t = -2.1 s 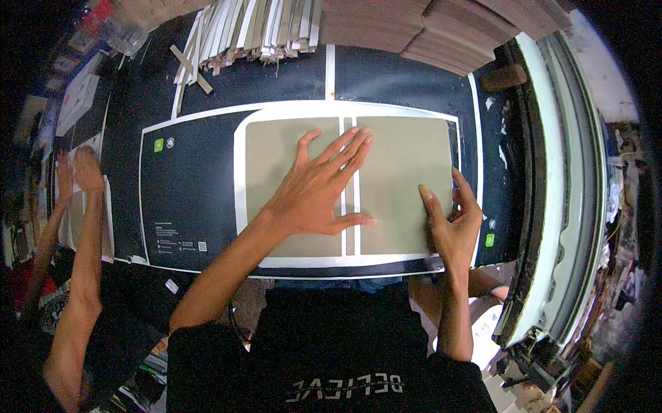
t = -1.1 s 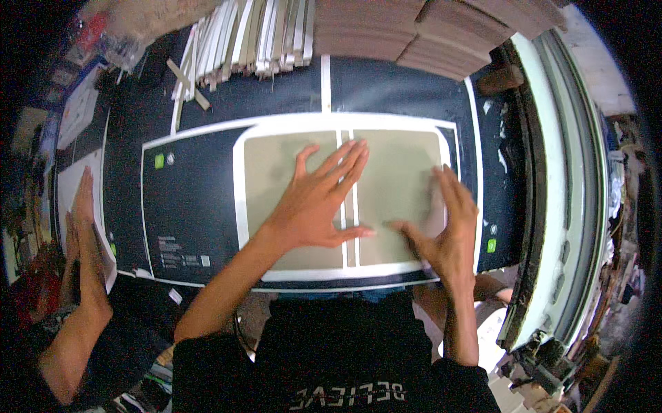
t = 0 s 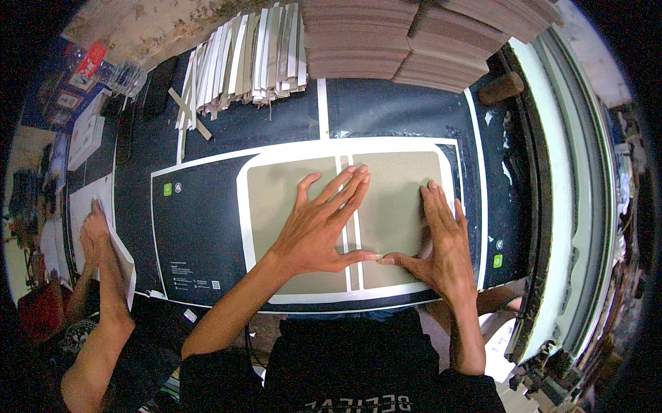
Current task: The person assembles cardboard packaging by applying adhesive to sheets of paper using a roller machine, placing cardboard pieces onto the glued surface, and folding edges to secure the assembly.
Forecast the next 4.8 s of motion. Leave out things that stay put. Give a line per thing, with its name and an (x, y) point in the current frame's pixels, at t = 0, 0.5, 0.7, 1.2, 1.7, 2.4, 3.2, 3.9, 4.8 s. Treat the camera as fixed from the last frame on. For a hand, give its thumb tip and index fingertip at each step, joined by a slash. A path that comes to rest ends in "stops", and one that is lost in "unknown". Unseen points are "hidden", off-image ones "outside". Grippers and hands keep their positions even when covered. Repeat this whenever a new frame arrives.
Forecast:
left hand: (375, 256)/(368, 177) (354, 228)/(357, 172) (361, 230)/(359, 172) (351, 226)/(351, 168) (376, 254)/(384, 199) (374, 253)/(380, 200) (378, 253)/(386, 199) (386, 258)/(392, 202) (347, 240)/(329, 204)
right hand: (392, 261)/(428, 186) (367, 272)/(382, 200) (359, 276)/(382, 200) (354, 273)/(379, 202) (479, 268)/(523, 242) (513, 298)/(548, 274) (415, 310)/(434, 282) (445, 269)/(464, 238) (275, 182)/(267, 156)

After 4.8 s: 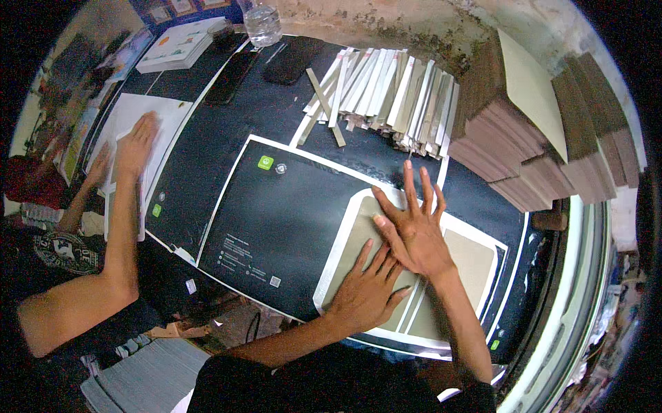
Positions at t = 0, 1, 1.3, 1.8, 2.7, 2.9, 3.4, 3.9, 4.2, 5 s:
white cover sheet with grey boards: (419, 279) (419, 279) (419, 279) (419, 279) (407, 273) (409, 274) (409, 274) (414, 276) stops
left hand: (408, 290)/(403, 255) (355, 268)/(380, 231) (350, 270)/(377, 232) (393, 244)/(403, 213) (469, 268)/(481, 240) (475, 267)/(486, 237) (465, 265)/(483, 234) (467, 267)/(494, 232) (469, 269)/(495, 238) (469, 268)/(488, 238)
right hand: (380, 219)/(378, 191) (328, 334)/(320, 303) (330, 348)/(325, 319) (492, 308)/(518, 300) (484, 253)/(485, 241) (486, 249)/(484, 245) (482, 260)/(486, 251) (483, 275)/(492, 257) (486, 266)/(510, 227) (486, 261)/(511, 221)

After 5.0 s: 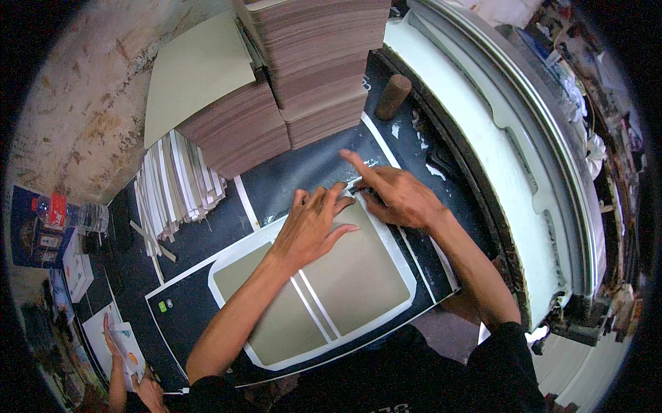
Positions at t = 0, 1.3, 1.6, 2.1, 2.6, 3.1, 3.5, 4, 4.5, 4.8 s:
left hand: (355, 229)/(344, 188) (344, 223)/(333, 174) (354, 230)/(347, 175) (352, 229)/(344, 179) (351, 228)/(345, 184) (350, 228)/(346, 185) (353, 228)/(346, 182) (354, 230)/(350, 180) (351, 230)/(342, 167) (351, 229)/(353, 175)
right hand: (370, 203)/(346, 151) (356, 238)/(350, 188) (382, 196)/(377, 177) (368, 204)/(367, 192) (368, 200)/(366, 189) (367, 197)/(363, 186) (372, 202)/(364, 190) (368, 201)/(365, 193) (354, 231)/(359, 207) (378, 235)/(367, 209)

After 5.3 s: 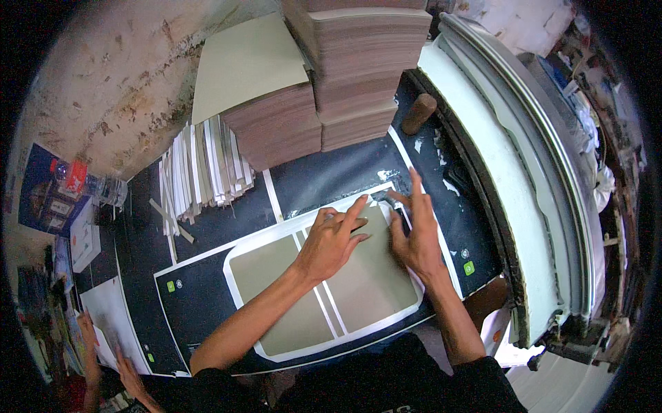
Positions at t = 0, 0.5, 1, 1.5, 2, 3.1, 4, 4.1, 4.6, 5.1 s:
left hand: (364, 241)/(363, 196) (365, 239)/(351, 202) (380, 273)/(350, 221) (286, 300)/(266, 279) (259, 269)/(228, 256) (237, 259)/(235, 254) stops
right hand: (399, 215)/(416, 169) (388, 231)/(381, 220) (456, 302)/(453, 302) (452, 299)/(450, 297) (465, 304)/(462, 312) (253, 257)/(249, 231) (251, 247)/(243, 243) (249, 248)/(242, 243) (247, 252)/(238, 250) (246, 255)/(238, 250)

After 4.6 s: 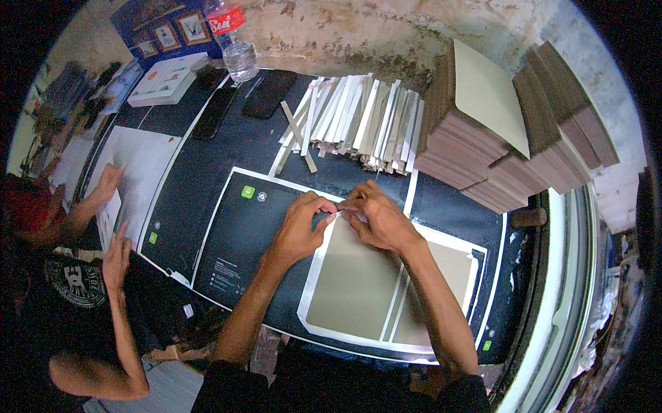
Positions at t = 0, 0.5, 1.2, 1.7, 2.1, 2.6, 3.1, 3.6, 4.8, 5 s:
left hand: (330, 217)/(331, 210) (330, 214)/(331, 211) (331, 216)/(332, 209) (329, 223)/(330, 200) (328, 220)/(316, 184) (327, 219)/(319, 187) (327, 220)/(316, 185) (333, 223)/(318, 184) (347, 260)/(336, 212) (344, 260)/(340, 214)
right hand: (352, 217)/(344, 208) (351, 219)/(346, 209) (357, 225)/(350, 215) (357, 225)/(348, 210) (351, 223)/(341, 213) (352, 219)/(342, 211) (358, 244)/(356, 231) (363, 244)/(352, 214) (364, 243)/(361, 211) (362, 242)/(362, 212)

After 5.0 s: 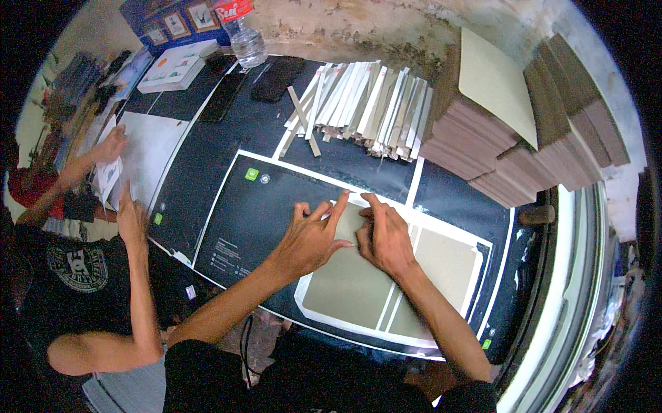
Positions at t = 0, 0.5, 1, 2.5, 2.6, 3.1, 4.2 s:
white cover sheet with grey boards: (399, 279) (398, 298) (398, 295) (332, 285) (267, 244) (217, 215) (118, 270)
grey cardboard panel: (438, 287) (438, 288) (438, 289) (383, 283) (314, 252) (253, 227) (196, 230)
left hand: (345, 246)/(342, 199) (280, 286)/(275, 279) (298, 312)/(318, 318) (272, 212)/(271, 170) (215, 196)/(212, 168) (187, 164)/(164, 146) (453, 235)/(472, 228)
right hand: (363, 228)/(364, 197) (350, 261)/(355, 231) (378, 291)/(371, 267) (483, 287)/(496, 263) (472, 287)/(484, 263) (455, 279)/(471, 263) (429, 281)/(432, 274)

